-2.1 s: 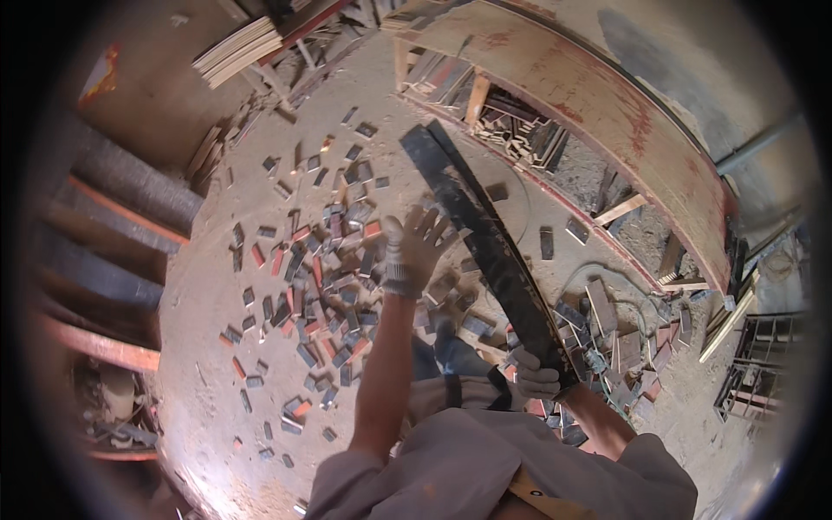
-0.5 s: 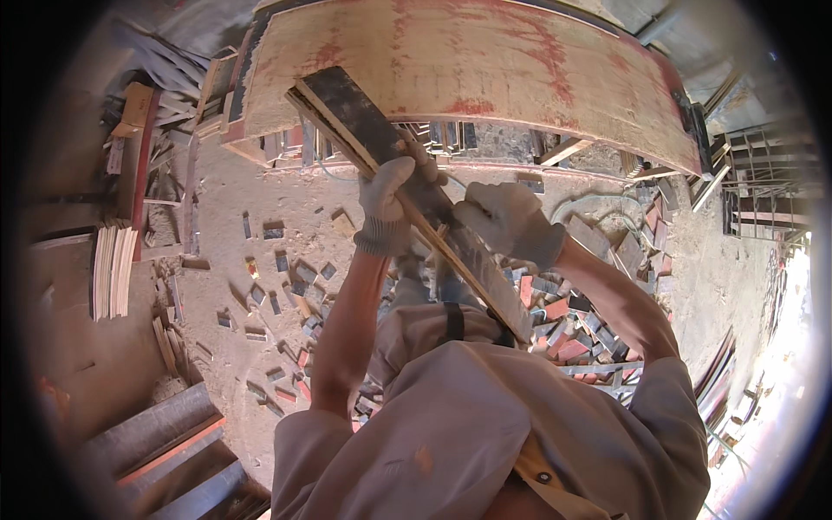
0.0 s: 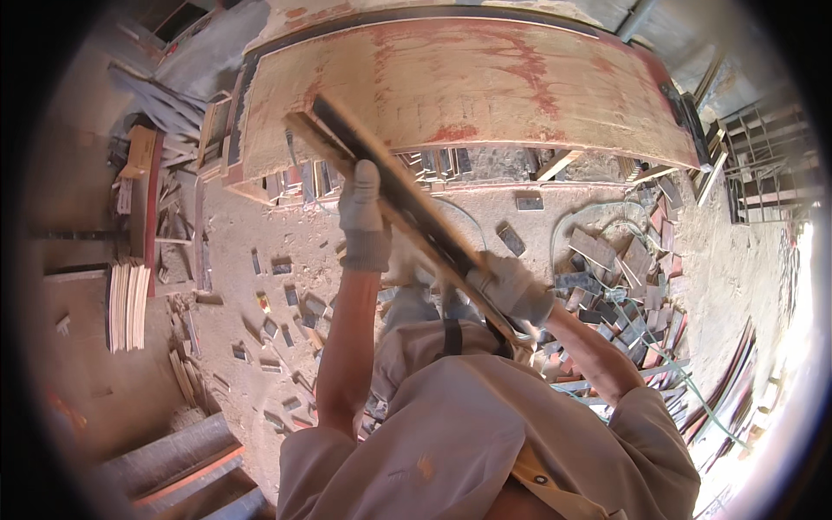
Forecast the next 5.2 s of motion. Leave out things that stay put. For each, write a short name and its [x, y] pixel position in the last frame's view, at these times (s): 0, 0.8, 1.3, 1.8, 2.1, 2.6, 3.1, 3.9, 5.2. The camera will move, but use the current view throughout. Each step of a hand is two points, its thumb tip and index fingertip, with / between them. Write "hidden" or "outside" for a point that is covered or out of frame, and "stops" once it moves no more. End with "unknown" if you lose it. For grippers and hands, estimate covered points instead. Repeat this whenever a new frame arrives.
long black plywood strip: [398, 224] [342, 116] [357, 76] [357, 76] [357, 76] [357, 76] [357, 76] [357, 76] hidden
long black plywood strip: [419, 214] [471, 131] [492, 127] [487, 145] [478, 140] [500, 128] [480, 147] [447, 160] [359, 71]
left hand: [358, 166]/[371, 157] [346, 53]/[328, 49] [360, 152]/[341, 136] [374, 192]/[356, 180] [373, 195]/[359, 184] [372, 195]/[359, 186] [376, 201]/[363, 192] [440, 149]/[439, 141] [327, 242]/[318, 231]
right hand: [471, 275]/[475, 257] [481, 145]/[449, 158] [461, 152]/[486, 160] [467, 163]/[487, 169] [462, 161]/[482, 165] [467, 153]/[488, 164] [465, 161]/[485, 169] [429, 200]/[457, 202] [344, 104]/[376, 86]

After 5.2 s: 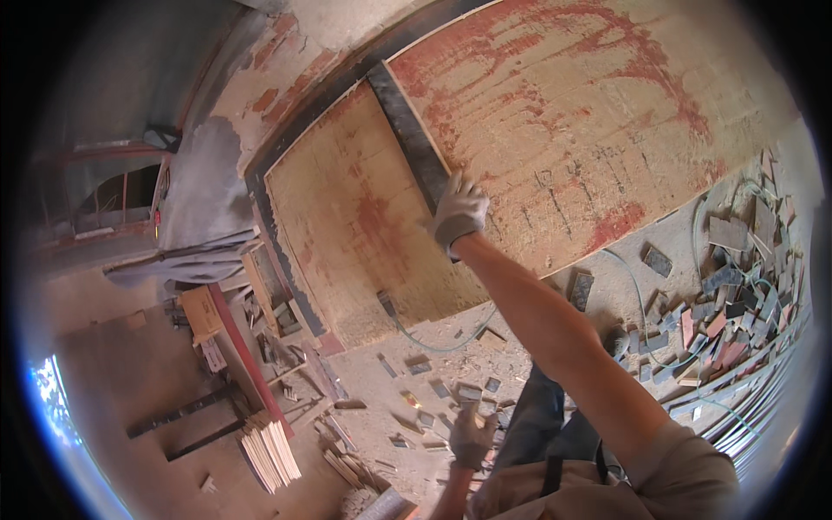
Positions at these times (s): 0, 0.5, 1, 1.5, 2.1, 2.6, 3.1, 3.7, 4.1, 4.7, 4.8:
long black plywood strip: hidden [536, 268] [627, 356] [563, 254] [614, 318] [623, 306] [622, 306] [640, 287] [635, 248] [612, 228] [615, 222]
long black plywood strip: [421, 156] [513, 280] [607, 363] [549, 251] [612, 324] [626, 311] [624, 310] [646, 287] [640, 242] [615, 221] [618, 216]
short maroon plywood board: hidden hidden [575, 254] [538, 214] [505, 182] [522, 237] [517, 213] [522, 220] [523, 228] [527, 234] [527, 234]
left hand: [495, 416]/[478, 402] [494, 346]/[473, 324] [601, 198]/[589, 163] [607, 201]/[599, 170] [521, 216]/[500, 174] [524, 253]/[545, 245] [508, 235]/[530, 224] [509, 233]/[530, 221] [507, 237]/[526, 220] [521, 225]/[499, 218] [518, 226]/[498, 218]
right hand: [428, 219]/[462, 170] [569, 356]/[578, 335] [618, 429]/[632, 408] [561, 271]/[567, 255] [590, 362]/[607, 353] [600, 366]/[612, 361] [598, 364]/[612, 357] [629, 343]/[636, 332] [634, 296]/[642, 282] [618, 277]/[628, 259] [619, 268]/[629, 251]

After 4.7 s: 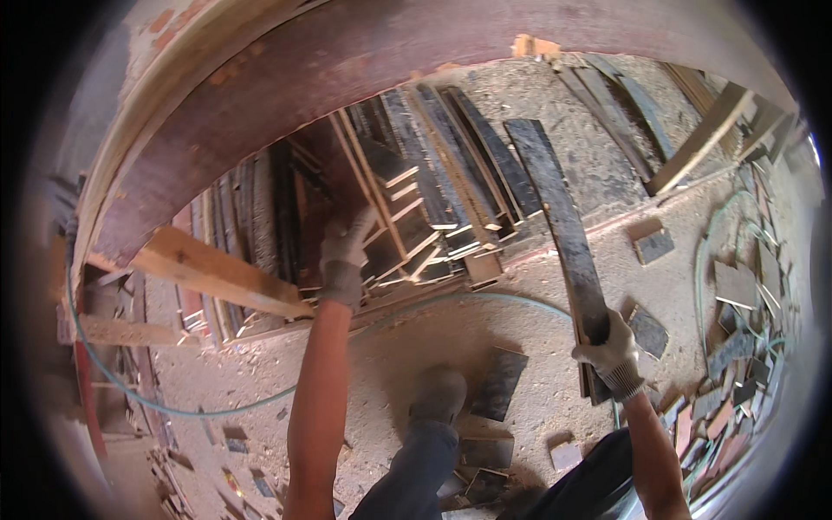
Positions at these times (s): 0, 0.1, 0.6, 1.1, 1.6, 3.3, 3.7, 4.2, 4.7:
long black plywood strip: [567, 253] [572, 245] [570, 156] [571, 178] stops
long black plywood strip: [572, 247] [578, 240] [561, 158] [553, 182] stops
bundle of maroon and brown plywood boards: [341, 182] [341, 182] [327, 193] [333, 198] [347, 185] [583, 266] [731, 351] [677, 187] [626, 111]
left hand: [373, 213]/[351, 214] [366, 213]/[349, 213] [349, 240]/[345, 233] [355, 204]/[353, 209] [391, 185]/[346, 173] [451, 334]/[431, 281] [613, 367]/[607, 340] [617, 179]/[622, 190] [624, 114]/[611, 100]
right hand: [577, 350]/[597, 317] [579, 332]/[599, 302] [571, 216]/[589, 195] [422, 154]/[435, 128] [404, 155]/[419, 139] [460, 365]/[478, 268] [618, 423]/[634, 346] [638, 240]/[657, 211] [675, 184]/[677, 183]

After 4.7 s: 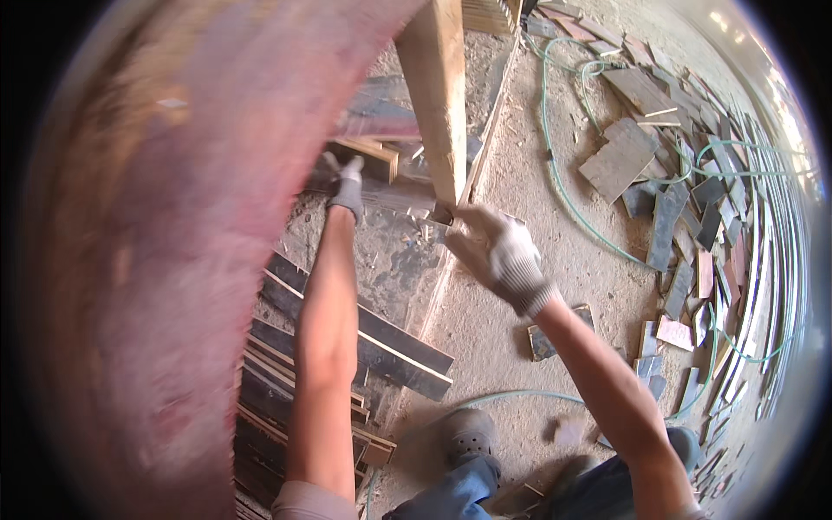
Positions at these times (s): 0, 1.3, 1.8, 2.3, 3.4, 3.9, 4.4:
bundle of short black plywood boards: hidden [279, 441] [286, 450] [277, 438] [338, 150] [353, 163] [353, 163]
bundle of black plywood slats: [279, 377] [279, 377] [279, 377] [279, 377] [279, 377] [279, 377] [301, 392]
left hand: [358, 146]/[337, 140] [286, 471]/[289, 471] [274, 472]/[259, 464] [264, 469]/[261, 459] [335, 142]/[338, 142] [352, 221]/[324, 212] [373, 460]/[335, 483]
right hand: [453, 239]/[458, 213] [302, 439]/[323, 407] [285, 451]/[304, 433] [274, 454]/[274, 402] [349, 150]/[349, 117] [447, 329]/[442, 312] [331, 399]/[323, 346]

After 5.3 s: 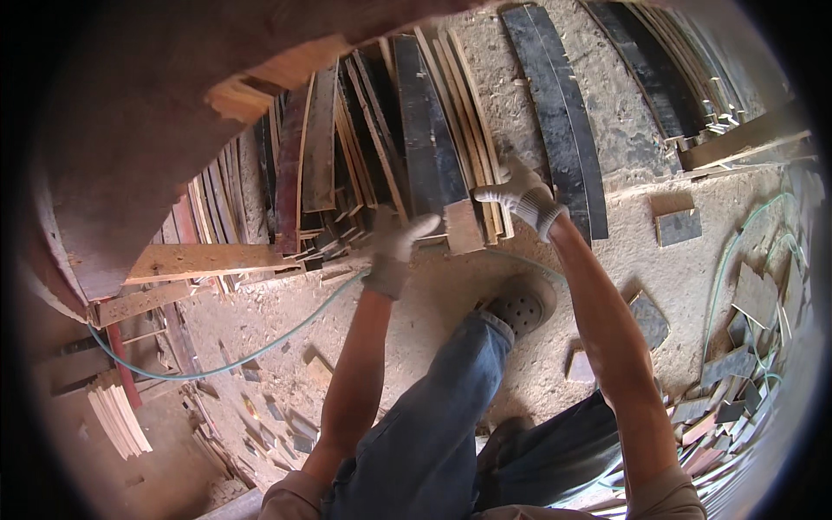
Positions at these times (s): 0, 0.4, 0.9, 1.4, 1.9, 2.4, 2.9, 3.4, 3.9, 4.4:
long black plywood strip: [582, 120] [582, 120] [582, 120] [582, 120] [582, 120] [582, 120] [582, 120] [582, 120] [582, 114] [590, 154]
long black plywood strip: [558, 126] [558, 126] [558, 126] [558, 126] [558, 126] [558, 126] [558, 126] [558, 126] [571, 130] [584, 159]
bundle of black plywood slats: [442, 136] [443, 142] [461, 147] [470, 165] [478, 169] [583, 116] [718, 60] [692, 27] [703, 64] [703, 64]
left hand: [425, 215]/[408, 203] [445, 190]/[421, 179] [431, 146]/[410, 155] [419, 187]/[433, 184] [434, 206]/[449, 203] [511, 154]/[521, 140] outside/[689, 20] [696, 27]/[685, 31] [567, 81]/[559, 59] [366, 187]/[295, 173]
right hand: [474, 192]/[499, 166] [454, 167]/[474, 152] [483, 148]/[488, 154] [475, 228]/[498, 193] [463, 245]/[512, 194] [558, 197]/[614, 136] [706, 37]/[708, 33] [693, 105]/[709, 101] [585, 201]/[625, 187] [571, 253]/[587, 218]

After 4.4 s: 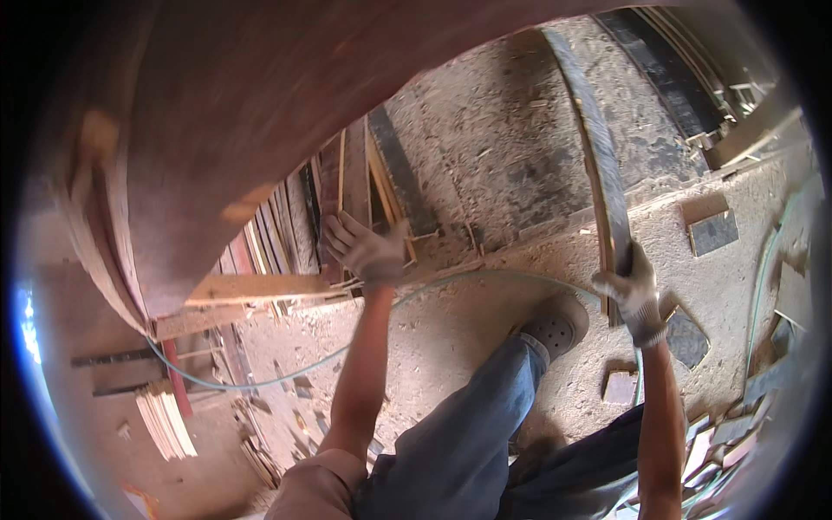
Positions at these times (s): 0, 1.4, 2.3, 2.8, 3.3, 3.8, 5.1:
long black plywood strip: [606, 169] [424, 154] hidden hidden hidden hidden hidden
long black plywood strip: [597, 175] [430, 163] hidden hidden hidden hidden hidden
left hand: [403, 220]/[335, 210] [409, 255]/[391, 229] [469, 249]/[477, 207] [578, 512]/[587, 471] unknown
right hand: [595, 273]/[613, 235] [420, 256]/[455, 199] [623, 408]/[626, 409] unknown

